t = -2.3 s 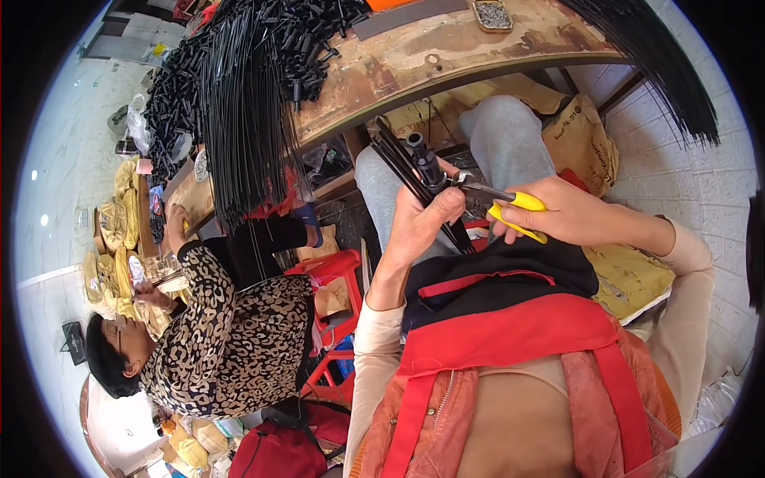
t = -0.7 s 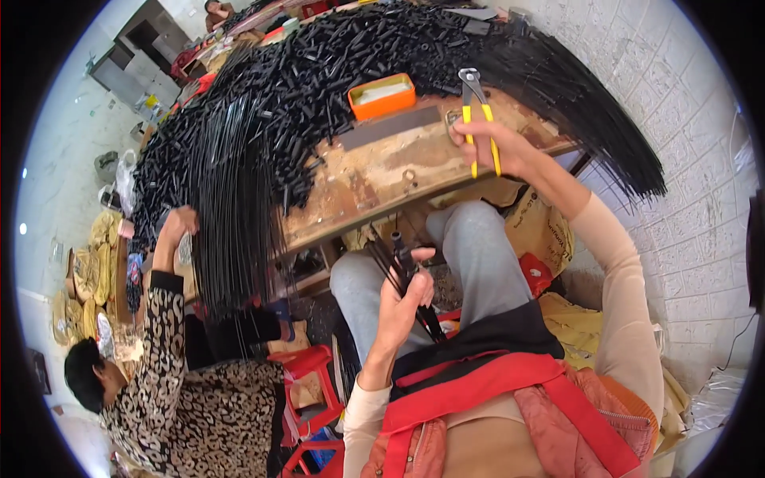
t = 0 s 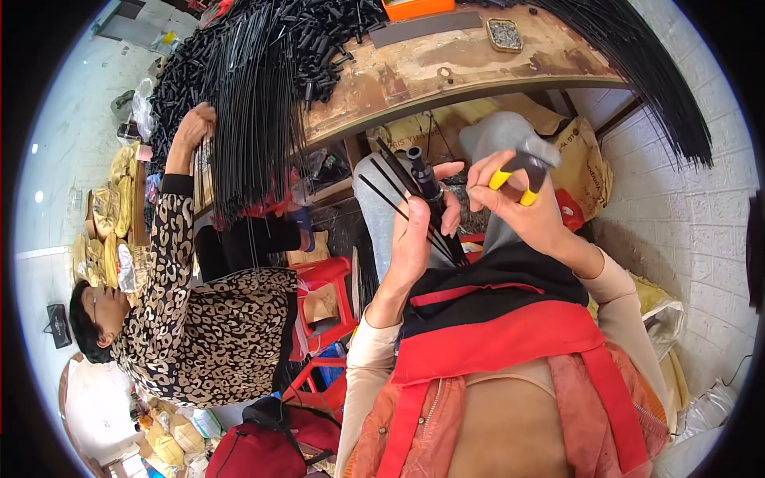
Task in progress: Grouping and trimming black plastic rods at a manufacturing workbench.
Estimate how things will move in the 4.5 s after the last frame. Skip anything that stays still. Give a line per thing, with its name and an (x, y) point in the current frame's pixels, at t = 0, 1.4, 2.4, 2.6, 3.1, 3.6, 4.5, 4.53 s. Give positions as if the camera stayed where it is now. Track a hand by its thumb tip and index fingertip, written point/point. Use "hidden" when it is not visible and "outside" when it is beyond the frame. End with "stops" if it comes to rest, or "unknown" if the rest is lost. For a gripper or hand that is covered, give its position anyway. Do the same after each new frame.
yellow-handled cutting pliers: (524, 171) (510, 205) (503, 160) (490, 140) (550, 50) stops
black rod assembly with plastic hub: (427, 206) (445, 195) (442, 163) (437, 163) (340, 154) (541, 161) (468, 219) (467, 218)
left hand: (413, 199)/(455, 167) (424, 183)/(474, 177) (419, 151)/(466, 156) (408, 134)/(440, 131) (214, 178)/(251, 132) (427, 175)/(463, 172) (462, 210)/(454, 198) (462, 211)/(453, 201)
right hand: (476, 193)/(482, 185) (516, 221)/(513, 217) (511, 177)/(512, 168) (501, 151)/(500, 139) (499, 180)/(485, 173) (631, 171)/(642, 146) (470, 217)/(477, 199) (471, 219)/(480, 200)

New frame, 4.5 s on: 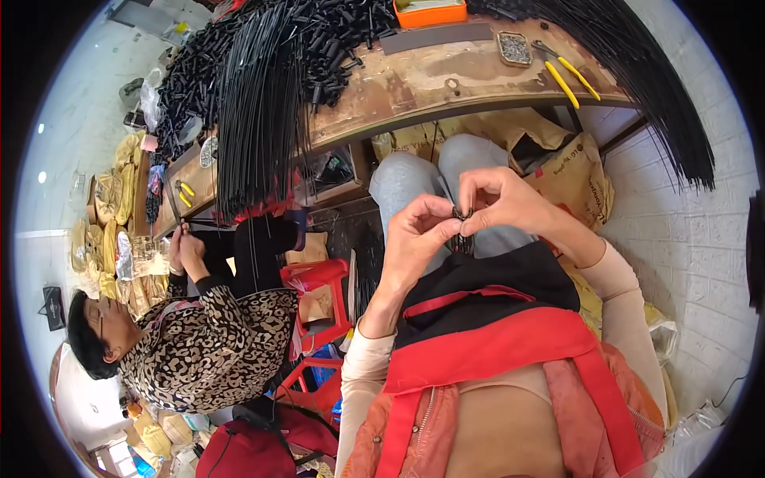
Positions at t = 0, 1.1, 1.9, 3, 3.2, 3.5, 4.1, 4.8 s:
black rod assembly with plastic hub: (461, 231) (460, 229) (468, 203) (441, 210) (448, 229) (449, 209) (455, 214) (453, 213)
small round black plastic cap: (544, 25) hidden hidden (472, 140) (449, 153) (460, 148) (465, 158) (468, 161)
left hand: (457, 223)/(448, 212) (485, 214)/(483, 201) (479, 209)/(481, 197) (451, 219)/(448, 173) (457, 220)/(459, 181) (461, 198)/(463, 163) (469, 205)/(469, 168) (468, 195)/(466, 171)
right hand: (465, 231)/(475, 213) (496, 177)/(504, 162) (539, 23)/(539, 16) (458, 158)/(444, 143) (459, 164)/(450, 149) (470, 150)/(462, 143) (481, 161)/(474, 155) (482, 164)/(476, 156)

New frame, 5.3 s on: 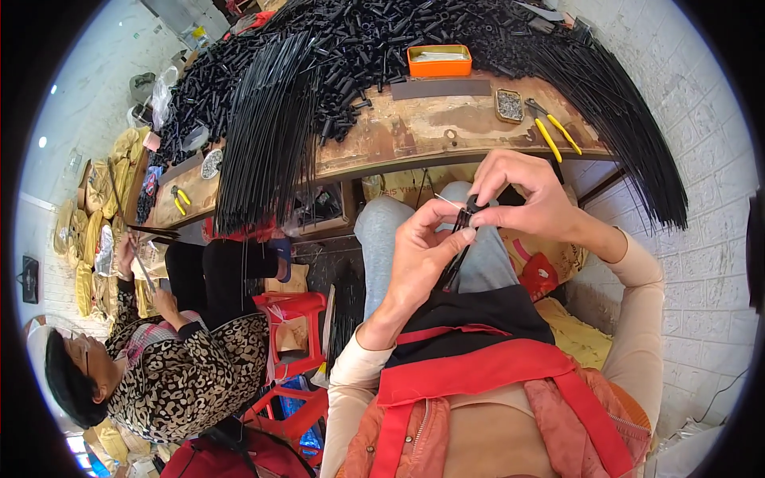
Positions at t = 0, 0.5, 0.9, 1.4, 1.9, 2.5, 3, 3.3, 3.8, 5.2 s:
yellow-handled cutting pliers: (549, 124) (549, 124) (549, 124) (549, 124) (549, 124) (549, 124) (549, 124) (556, 129) (574, 178) (471, 224)
black rod assembly with plastic hub: (457, 249) (466, 259) (434, 253) (403, 238) (405, 241) (403, 245) (405, 241) (465, 237) (465, 252) (440, 261)
small round black plastic cap: (475, 204) (479, 225) (421, 211) (363, 189) (370, 193) (368, 192) (355, 209) (448, 199) (449, 220) (420, 240)
left hand: (471, 232)/(468, 217) (468, 239)/(473, 230) (426, 229)/(411, 221) (383, 210)/(355, 179) (385, 205)/(371, 180) (384, 199)/(377, 179) (382, 212)/(376, 185) (459, 204)/(464, 192) (468, 225)/(462, 226) (446, 245)/(447, 213)
right hand: (481, 223)/(487, 207) (491, 240)/(494, 222) (432, 228)/(427, 195) (404, 240)/(401, 236) (405, 242)/(402, 238) (399, 242)/(402, 239) (478, 220)/(479, 219) (547, 145)/(560, 132) (564, 179)/(549, 183) (500, 221)/(471, 189)

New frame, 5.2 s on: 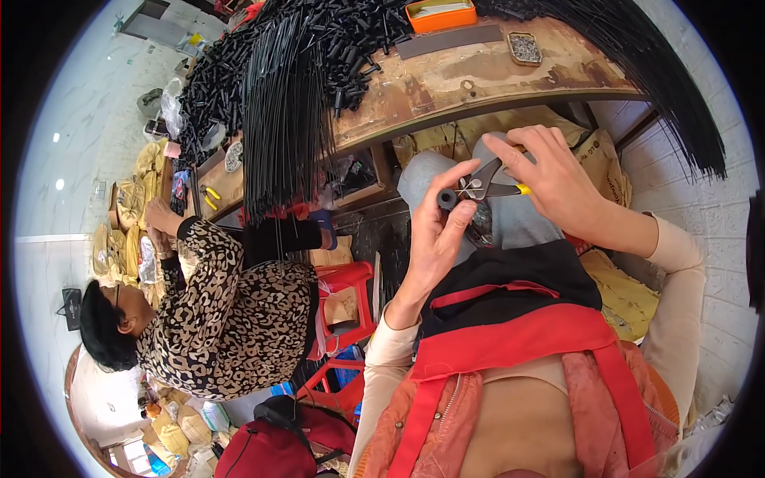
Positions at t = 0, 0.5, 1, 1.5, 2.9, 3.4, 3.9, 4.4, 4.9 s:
yellow-handled cutting pliers: (500, 178) (539, 230) (536, 229) (524, 221) (515, 193) (523, 75) (519, 42) (512, 66) (486, 140)
black rod assembly with plastic hub: (471, 220) (472, 238) (476, 223) (474, 219) (467, 210) (453, 197) (473, 195) (464, 203) (454, 217)
small round black plastic cap: (447, 200) (465, 226) (461, 205) (454, 197) (446, 185) (408, 172) (455, 170) (446, 160) (439, 179)
left hand: (474, 203)/(472, 169) (499, 247)/(499, 199) (485, 215)/(491, 178) (472, 208)/(484, 171) (468, 195)/(464, 188) (425, 168)/(439, 155) (471, 169)/(476, 163) (445, 165)/(457, 136) (425, 182)/(454, 147)
right hand: (531, 172)/(494, 140) (555, 257)/(531, 232) (551, 259)/(533, 230) (542, 263)/(527, 234) (523, 211)/(539, 217) (539, 80)/(531, 73) (529, 52)/(525, 46) (496, 78)/(498, 91) (461, 170)/(458, 177)

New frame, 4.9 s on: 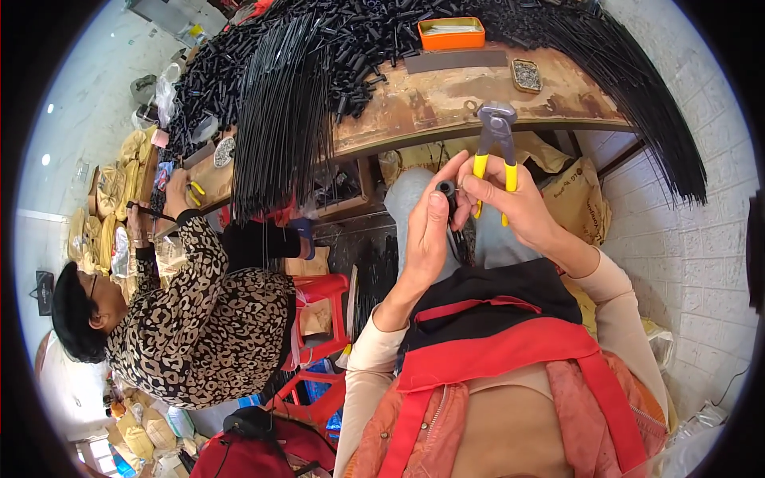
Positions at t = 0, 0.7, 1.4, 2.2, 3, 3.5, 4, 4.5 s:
yellow-handled cutting pliers: (496, 155) (502, 172) (505, 190) (527, 214) (553, 218) (556, 120) (585, 83) (585, 83)
black rod assembly with plastic hub: (457, 227) (457, 222) (444, 221) (466, 228) (482, 232) (177, 262) (345, 301) (374, 306)
small round black plastic cap: (445, 189) (445, 185) (424, 177) (462, 190) (479, 196) hidden hidden hidden
left hand: (434, 190)/(459, 160) (434, 185)/(458, 157) (415, 180)/(447, 154) (451, 188)/(476, 203) (475, 200)/(494, 210) unknown
right hand: (469, 182)/(463, 188) (465, 189)/(462, 186) (500, 204)/(510, 208) (528, 224)/(541, 240) (548, 233)/(550, 240) (554, 131)/(553, 133) unknown

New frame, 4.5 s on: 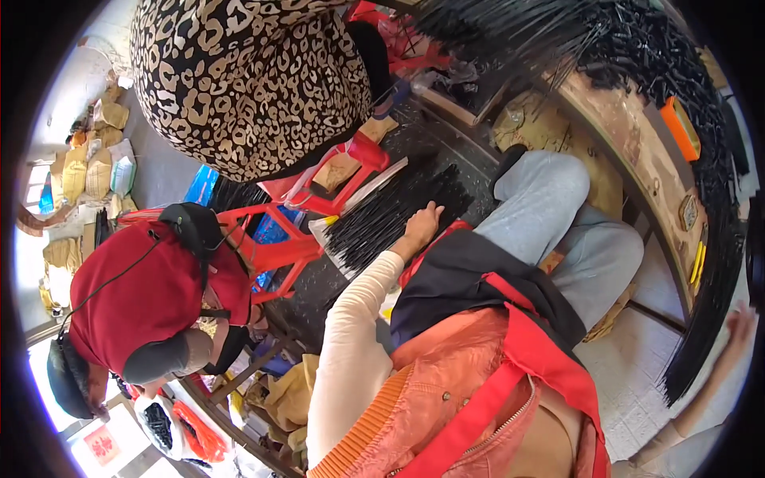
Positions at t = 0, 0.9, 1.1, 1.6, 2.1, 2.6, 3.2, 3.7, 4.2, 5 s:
loose bunch of thin black rods: hidden hidden hidden hidden (709, 308) (710, 307) (724, 303) (742, 282) hidden (709, 136)
left hand: (440, 209)/(432, 211) (453, 190)/(449, 187) (481, 162)/(481, 148) (557, 268)/(567, 271) (544, 275)/(545, 270) (542, 270)/(544, 265) (529, 257)/(529, 250) (534, 259)/(536, 253) (587, 268)/(594, 267) (686, 150)/(682, 164)

